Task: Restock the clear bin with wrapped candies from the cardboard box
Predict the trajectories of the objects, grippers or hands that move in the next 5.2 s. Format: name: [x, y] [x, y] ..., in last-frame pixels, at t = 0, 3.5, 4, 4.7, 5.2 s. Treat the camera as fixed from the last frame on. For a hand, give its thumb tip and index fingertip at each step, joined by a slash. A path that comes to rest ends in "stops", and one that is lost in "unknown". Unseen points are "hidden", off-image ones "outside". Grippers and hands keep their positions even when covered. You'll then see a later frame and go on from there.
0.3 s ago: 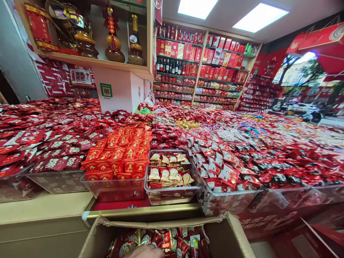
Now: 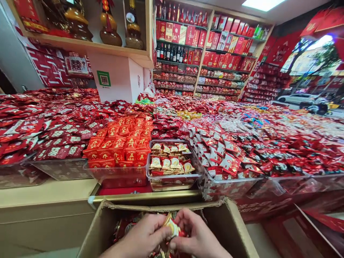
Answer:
red and gold wrapped candies: [172, 228] [189, 164] [182, 164] [181, 167] [181, 167]
left hand: [175, 231]/[173, 243] [189, 169]/[187, 165] [187, 169]/[182, 163] [179, 257]/[185, 216] [185, 225]/[188, 216]

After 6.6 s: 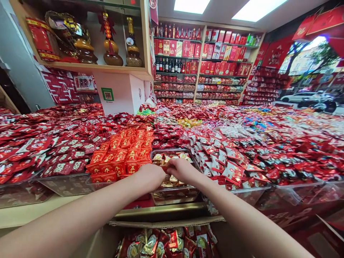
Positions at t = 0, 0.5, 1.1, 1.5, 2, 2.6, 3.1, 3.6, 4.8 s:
red and gold wrapped candies: [167, 176] [165, 174] [163, 171] [147, 187] [163, 204] [168, 178] [165, 177] [170, 178] [170, 178]
left hand: [161, 180]/[160, 184] [158, 182]/[159, 182] [158, 166]/[166, 163] [151, 181]/[145, 166] [173, 207]/[171, 189] [158, 195]/[164, 186] [159, 197]/[166, 187] [160, 197]/[166, 186] [174, 183]/[177, 185]
right hand: [169, 171]/[167, 172] [161, 183]/[158, 180] [171, 186]/[167, 185] [163, 185]/[161, 186] [173, 212]/[173, 214] [178, 177]/[174, 178] [169, 185]/[168, 181] [184, 186]/[181, 187] [185, 179]/[181, 180]

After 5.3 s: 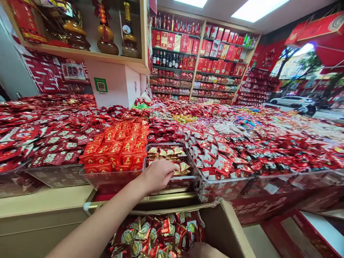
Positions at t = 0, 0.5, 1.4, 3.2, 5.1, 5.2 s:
left hand: [172, 173]/[178, 174] [153, 196]/[161, 191] [172, 178]/[175, 177] [174, 183]/[179, 182] [175, 254]/[182, 220] [178, 249]/[186, 216]

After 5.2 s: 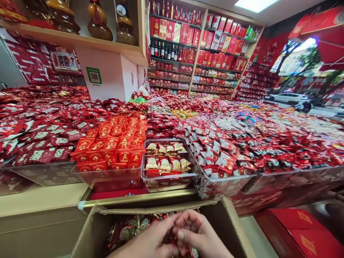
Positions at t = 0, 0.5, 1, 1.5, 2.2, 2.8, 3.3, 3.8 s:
red and gold wrapped candies: [175, 237] [176, 232] [196, 190] [180, 163] [177, 165] stops
left hand: [180, 252]/[188, 217] [181, 240]/[180, 206] [174, 194]/[182, 191] [174, 175]/[178, 176] [171, 173]/[174, 177] outside unknown
right hand: [179, 236]/[179, 228] [182, 223]/[186, 226] [209, 193]/[204, 191] [188, 160]/[186, 161] [183, 164]/[182, 166] [186, 240]/[179, 225] [181, 235]/[179, 240] [182, 217]/[180, 213]

